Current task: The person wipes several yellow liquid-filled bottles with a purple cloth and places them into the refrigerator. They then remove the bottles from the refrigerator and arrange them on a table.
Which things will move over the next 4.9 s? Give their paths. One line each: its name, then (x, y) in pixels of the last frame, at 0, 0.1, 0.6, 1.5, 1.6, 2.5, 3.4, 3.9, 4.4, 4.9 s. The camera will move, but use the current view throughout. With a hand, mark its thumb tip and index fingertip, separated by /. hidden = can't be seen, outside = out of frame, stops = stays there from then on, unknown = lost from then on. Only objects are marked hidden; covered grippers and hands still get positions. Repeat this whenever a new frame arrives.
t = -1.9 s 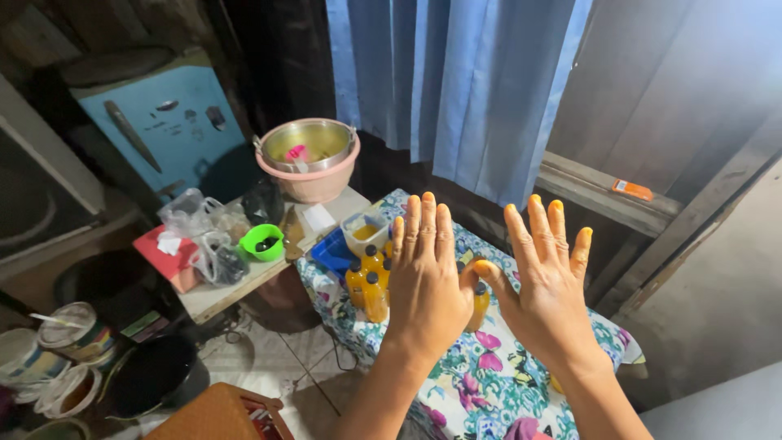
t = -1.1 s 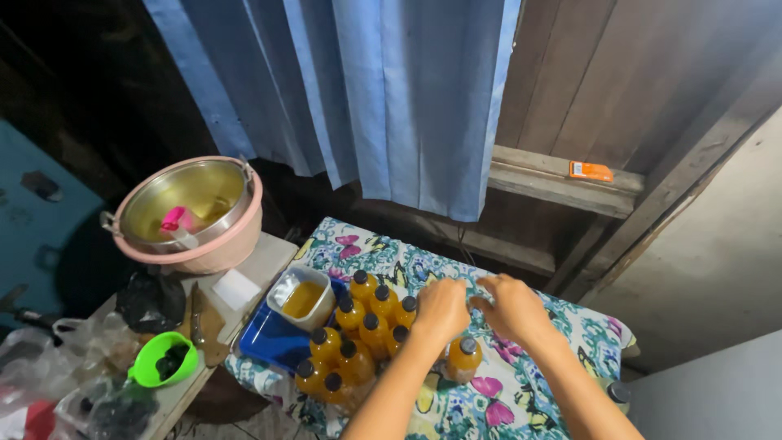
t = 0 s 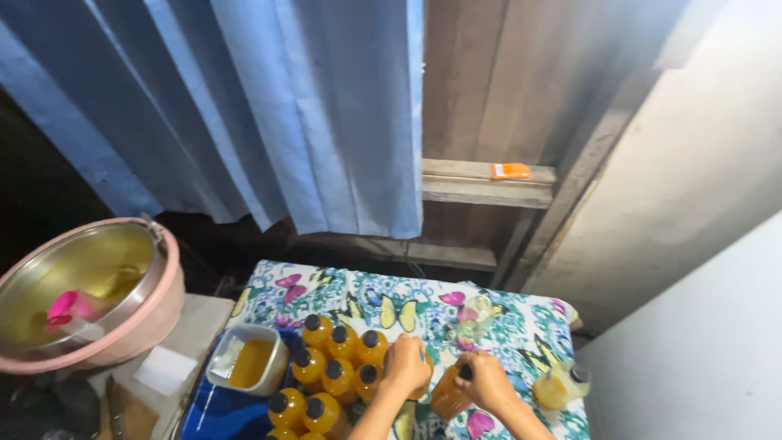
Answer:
yellow juice bottle with black cap: (418, 376) (434, 373) outside hidden hidden hidden hidden hidden hidden hidden
yellow juice bottle with black cap: (452, 390) (471, 392) outside hidden hidden hidden hidden hidden hidden hidden
left hand: (421, 360)/(422, 352) (435, 357)/(437, 352) outside unknown
right hand: (458, 383)/(460, 365) (476, 385)/(478, 367) outside unknown

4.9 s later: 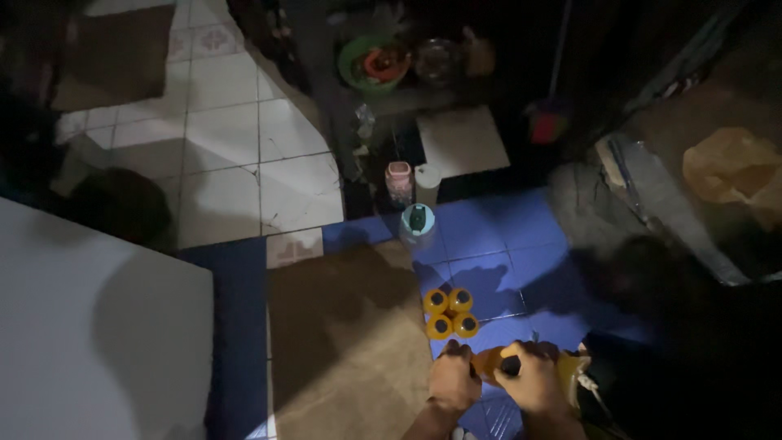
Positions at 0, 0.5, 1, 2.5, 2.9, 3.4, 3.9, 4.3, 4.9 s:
yellow juice bottle with black cap: (470, 368) (453, 352) (445, 349) (447, 346) hidden hidden hidden hidden hidden
yellow juice bottle with black cap: (494, 364) (472, 351) (464, 348) (471, 344) hidden hidden hidden hidden hidden
left hand: (471, 370)/(469, 359) (458, 358)/(454, 344) (450, 356)/(450, 345) (448, 351)/(446, 345) (399, 296)/(377, 268) (304, 271)/(257, 233) unknown
right hand: (495, 367)/(505, 353) (474, 354)/(481, 343) (466, 350)/(471, 337) (471, 342)/(480, 323) (402, 310)/(410, 278) (310, 294)/(327, 235) unknown

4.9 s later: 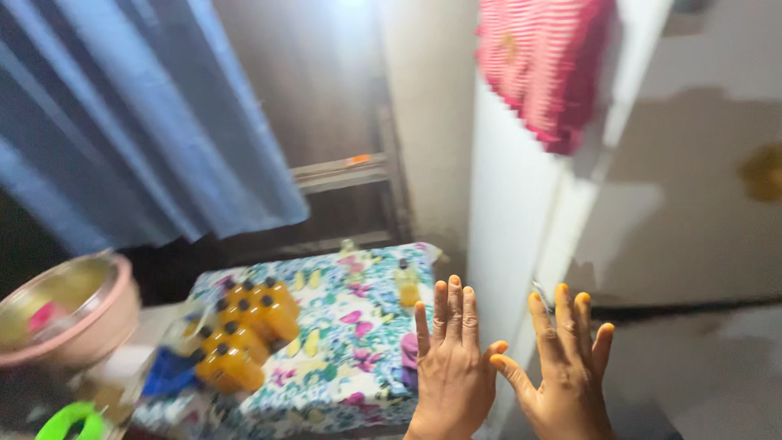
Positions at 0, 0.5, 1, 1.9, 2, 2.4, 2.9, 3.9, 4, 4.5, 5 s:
yellow juice bottle with black cap: (213, 370) (213, 370) (213, 370) (213, 370) (213, 370) (183, 378) (222, 398) (265, 373) (281, 368) (385, 418) outside
yellow juice bottle with black cap: (238, 369) (238, 369) (238, 369) (238, 369) (238, 369) (212, 385) (237, 390) (283, 376) (295, 369) (403, 424) outside
left hand: (499, 339)/(464, 289) (368, 354)/(308, 328) (205, 408)/(127, 407) (121, 404)/(102, 396) (121, 398)/(105, 392) (136, 374)/(122, 362) (167, 378)/(168, 359) (199, 339)/(202, 331) (212, 331)/(215, 325) (321, 374)/(325, 364) outside
right hand: (495, 359)/(538, 296) (373, 357)/(376, 289) (261, 377)/(251, 312) (156, 372)/(147, 348) (156, 368)/(150, 347) (167, 365)/(163, 348) (190, 375)/(182, 362) (222, 346)/(229, 330) (233, 338)/(242, 322) (343, 375)/(356, 358) outside

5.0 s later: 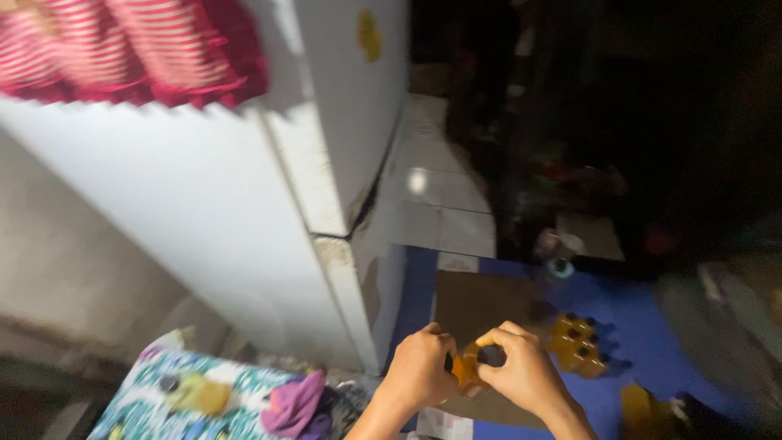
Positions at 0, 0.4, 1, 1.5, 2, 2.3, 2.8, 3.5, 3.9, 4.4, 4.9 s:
yellow juice bottle with black cap: (455, 365) (536, 335) (617, 305) (652, 278) (644, 266) (634, 267) (604, 288) (550, 304) (544, 310) stops
yellow juice bottle with black cap: (477, 367) (560, 342) (642, 320) (673, 291) (666, 277) (653, 276) (618, 297) (559, 308) (553, 313) stops
left hand: (448, 373)/(450, 356) (539, 341)/(540, 320) (624, 302)/(632, 293) (658, 275)/(659, 261) (651, 261)/(652, 252) (637, 262)/(641, 254) (604, 282)/(606, 280) (553, 308)/(550, 301) (543, 311)/(543, 305) (547, 317)/(543, 310) (545, 317)/(542, 309)
right hand: (485, 368)/(480, 343) (578, 337)/(588, 317) (672, 304)/(678, 288) (703, 278)/(703, 269) (689, 266)/(693, 252) (671, 267)/(677, 256) (628, 292)/(631, 282) (564, 306)/(565, 298) (558, 311)/(559, 303) (555, 314)/(555, 307) (551, 317)/(553, 309)

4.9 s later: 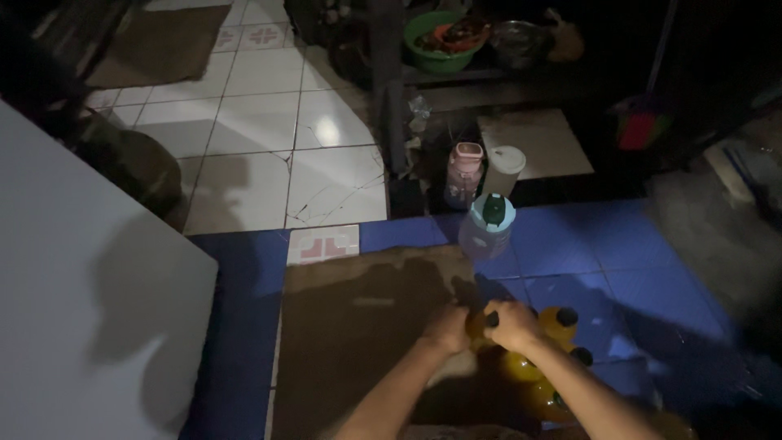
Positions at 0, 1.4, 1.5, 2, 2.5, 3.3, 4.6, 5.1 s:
left hand: (474, 339)/(467, 320) (480, 304)/(469, 273) (477, 282)/(466, 244) (473, 150)/(418, 96) unknown
right hand: (485, 332)/(488, 312) (483, 300)/(491, 278) (487, 275)/(499, 246) (508, 169)/(544, 115) outside unknown

